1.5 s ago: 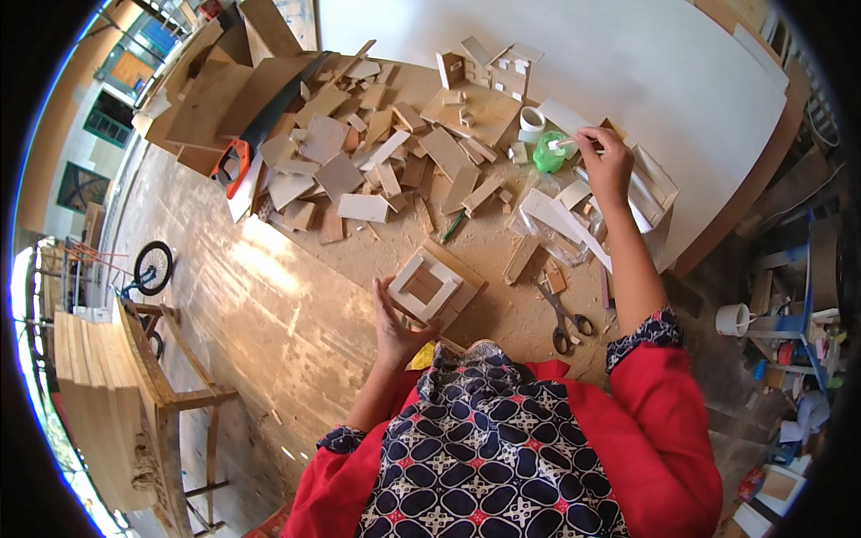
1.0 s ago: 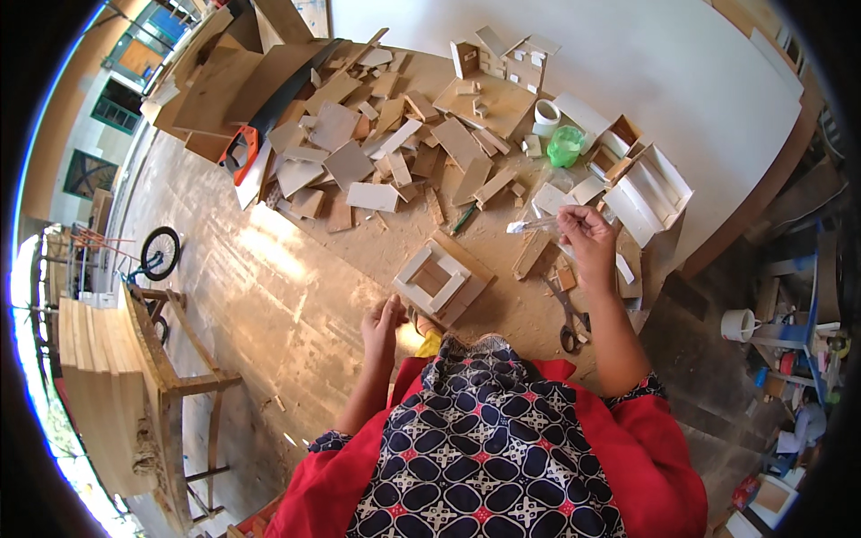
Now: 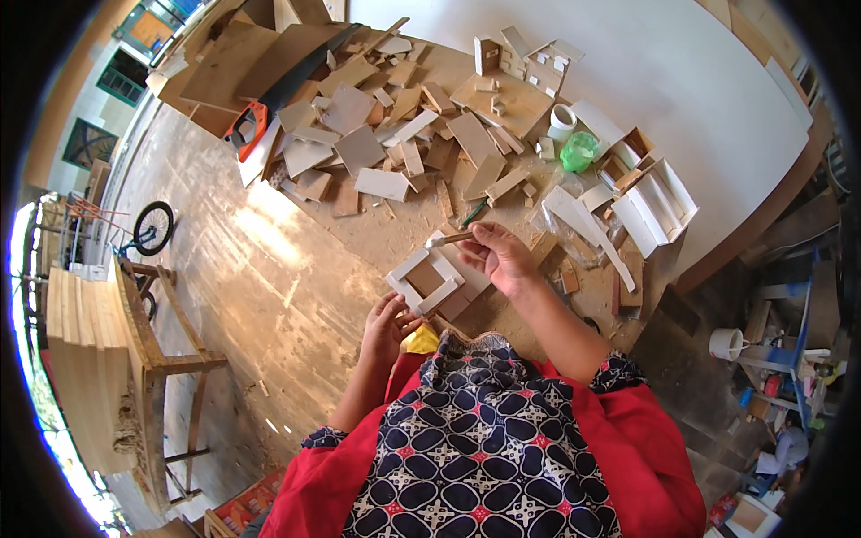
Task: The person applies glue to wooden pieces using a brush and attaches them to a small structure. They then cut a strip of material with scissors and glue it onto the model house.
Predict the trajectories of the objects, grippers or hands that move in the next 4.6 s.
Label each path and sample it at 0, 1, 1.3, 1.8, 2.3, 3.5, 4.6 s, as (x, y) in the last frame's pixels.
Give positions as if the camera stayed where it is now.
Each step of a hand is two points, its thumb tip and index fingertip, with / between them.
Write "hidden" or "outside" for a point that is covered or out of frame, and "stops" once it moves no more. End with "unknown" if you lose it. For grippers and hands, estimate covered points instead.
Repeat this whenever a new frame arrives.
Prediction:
glue brush: (451, 239) (461, 237) (467, 238) (450, 244) (452, 254) (595, 152) (514, 164)
square layered wooden frame structure: (425, 281) (421, 286) (411, 286) (396, 294) (403, 294) (395, 254) (369, 239)
left hand: (397, 298)/(403, 293) (397, 303)/(403, 295) (388, 306)/(399, 289) (368, 311)/(390, 283) (376, 310)/(395, 286) (363, 273)/(387, 248) (367, 251)/(408, 235)
right hand: (479, 229)/(479, 228) (480, 230)/(481, 227) (495, 232)/(494, 230) (482, 239)/(480, 245) (479, 245)/(477, 252) (604, 154)/(610, 156) (559, 178)/(560, 177)

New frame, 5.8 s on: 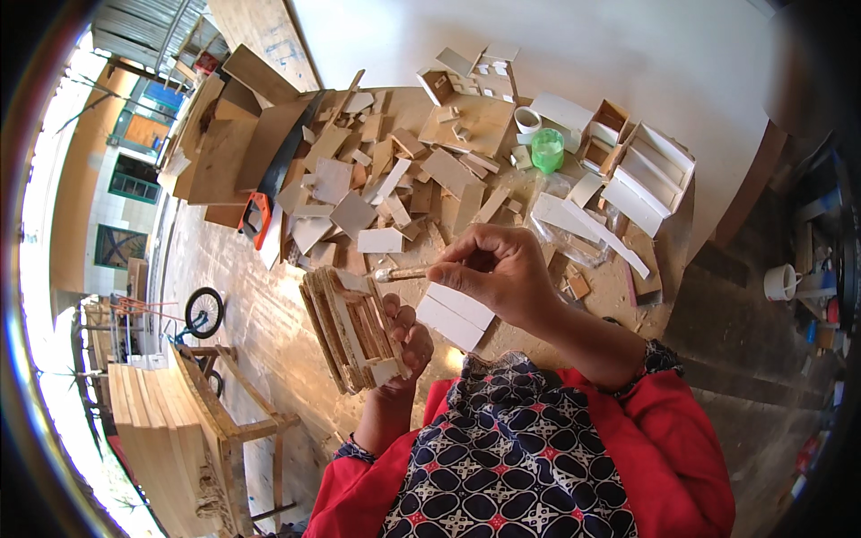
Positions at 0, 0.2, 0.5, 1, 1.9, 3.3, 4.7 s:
glue brush: (405, 273) (403, 277) (404, 287) (418, 328) (537, 145) (484, 221) (406, 299)
square layered wooden frame structure: (350, 330) (354, 328) (357, 325) (342, 318) (344, 319) (352, 305) (368, 331)
right hand: (435, 275)/(443, 270) (427, 284)/(438, 278) (417, 303)/(433, 295) (454, 352)/(476, 328) (541, 140)/(548, 137) (535, 210)/(544, 202) (437, 362)/(452, 340)

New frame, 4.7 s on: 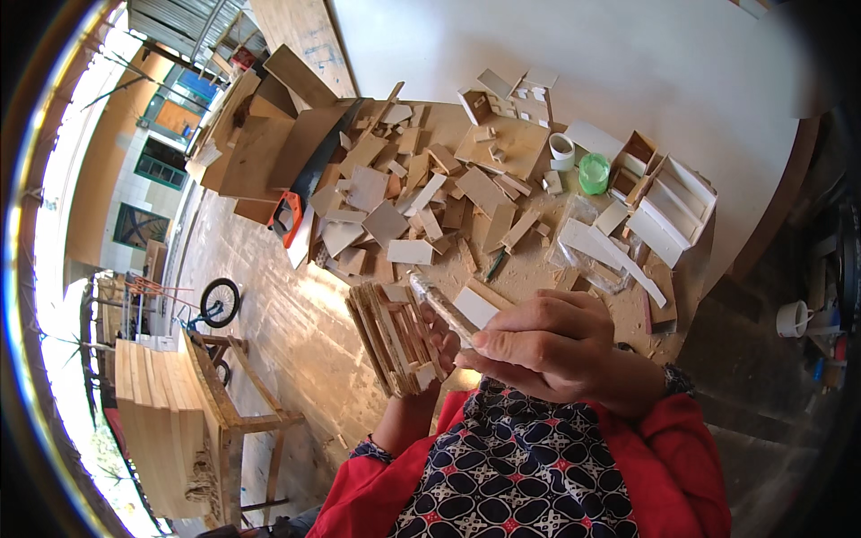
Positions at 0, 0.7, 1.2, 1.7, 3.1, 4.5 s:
glue brush: (445, 308) (461, 374) (587, 180) (597, 172) stops
square layered wooden frame structure: (394, 338) (388, 333) (378, 333) (372, 337) (376, 335) (384, 335)
long narrow white strip: (630, 266) (630, 266) (630, 266) (630, 266) (598, 250) (596, 238)
left hand: (389, 329)/(426, 306) (380, 329)/(418, 311) (377, 335)/(406, 312) (371, 344)/(398, 316) stops
right hand: (468, 369)/(486, 349) (501, 415)/(508, 395) (597, 176)/(602, 179) (600, 163)/(609, 163) (614, 255)/(617, 242) (545, 235)/(536, 232)

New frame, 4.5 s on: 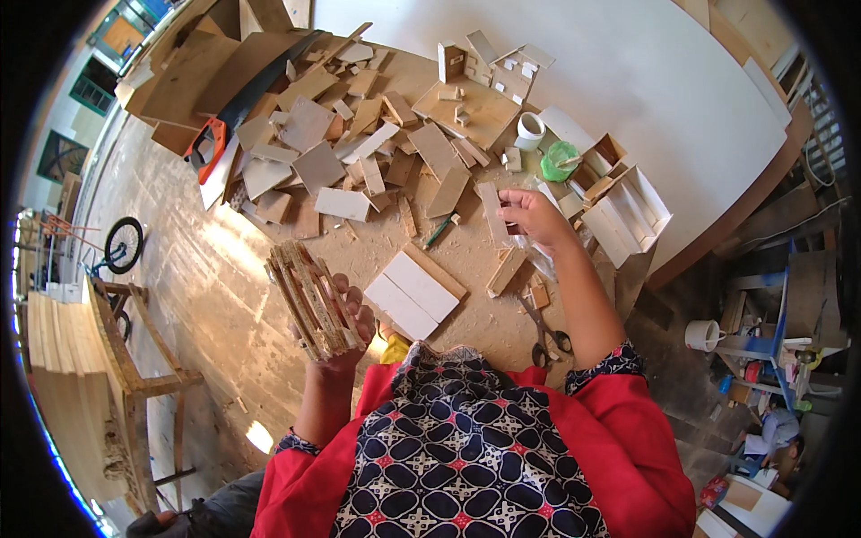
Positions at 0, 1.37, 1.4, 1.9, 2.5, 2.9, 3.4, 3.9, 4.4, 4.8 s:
glue brush: (569, 161) (569, 161) (569, 161) (569, 161) (569, 161) (569, 161) (569, 161) (560, 144) (552, 129) (569, 163)
square layered wooden frame structure: (313, 303) (351, 309) (350, 310) (342, 313) (338, 302) (351, 305) (362, 301) (321, 312) (318, 319) (314, 322)
short flat wooden slat: (494, 215) (377, 274) (378, 275) (374, 285) (377, 286) (389, 279) (427, 270) (466, 256) stops
left hand: (304, 318)/(339, 281) (320, 321)/(370, 282) (321, 320)/(370, 282) (329, 319)/(375, 286) (312, 394)/(371, 368) (318, 386)/(371, 363) (354, 297)/(392, 283) (339, 301)/(364, 297) (326, 310)/(359, 299) (320, 314)/(360, 300)
right hand: (497, 211)/(487, 206) (413, 333)/(385, 310) (412, 330)/(384, 309) (406, 351)/(382, 296) (397, 361)/(372, 298) (396, 309)/(388, 240) (424, 269)/(421, 221) (533, 152)/(545, 125) (550, 134)/(549, 125) (502, 170)/(502, 164)

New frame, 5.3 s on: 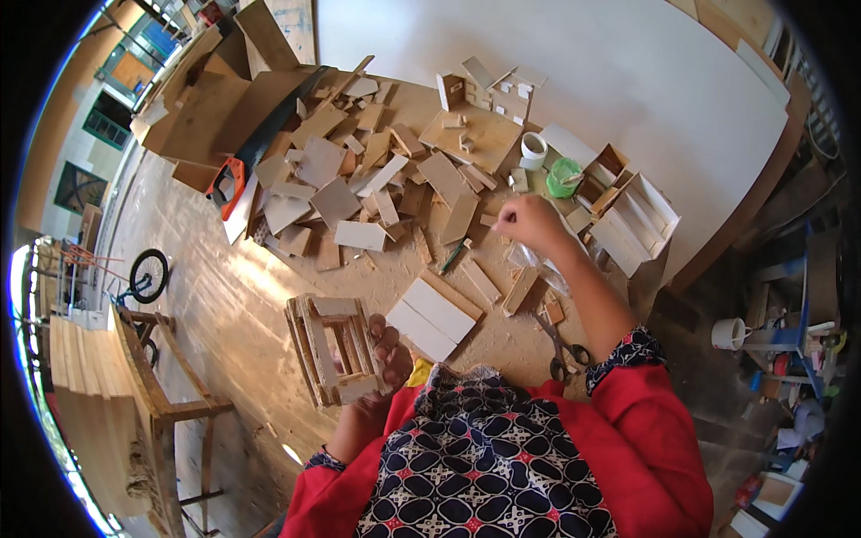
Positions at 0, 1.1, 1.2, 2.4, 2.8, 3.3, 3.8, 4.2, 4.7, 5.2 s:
square layered wooden frame structure: (335, 350) (418, 304) (421, 303) (428, 305) stops
left hand: (342, 341)/(372, 329) (388, 320)/(402, 293) (394, 320)/(406, 296) (401, 327)/(405, 307) (402, 341)/(397, 322) (393, 350)/(386, 328) (387, 343)/(383, 326) (377, 344)/(375, 327) (377, 340)/(377, 324) (387, 341)/(383, 324)
right hand: (494, 233)/(506, 226) (443, 292)/(442, 295) (444, 296)/(442, 297) (472, 299)/(448, 298) (483, 304)/(474, 295) (535, 266)/(543, 254) (541, 253)/(547, 246) (545, 271)/(529, 262) (488, 274)/(490, 260) (474, 283)/(472, 285)

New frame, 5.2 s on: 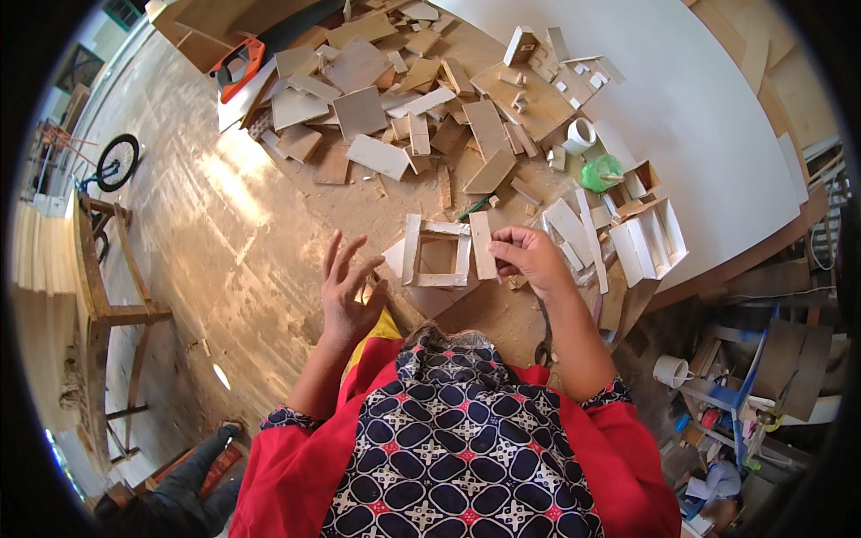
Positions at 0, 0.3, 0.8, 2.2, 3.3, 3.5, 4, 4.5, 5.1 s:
glue brush: (612, 176) (612, 176) (612, 176) (612, 176) (606, 175) (608, 171) (606, 172) (504, 220) (483, 235)
short flat wooden slat: (482, 245) (466, 254) stops
left hand: (376, 281)/(380, 261) (390, 285)/(393, 261) (389, 289)/(392, 263) (389, 289)/(392, 258) (458, 296)/(465, 258) (455, 297)/(464, 260) stops
right hand: (492, 244)/(487, 245) (474, 253)/(472, 257) (471, 254)/(473, 257) (552, 189)/(550, 193) (610, 178)/(610, 170) (611, 173)/(610, 167) (618, 172)/(618, 165) (530, 227)/(532, 221) (506, 251)/(504, 250)

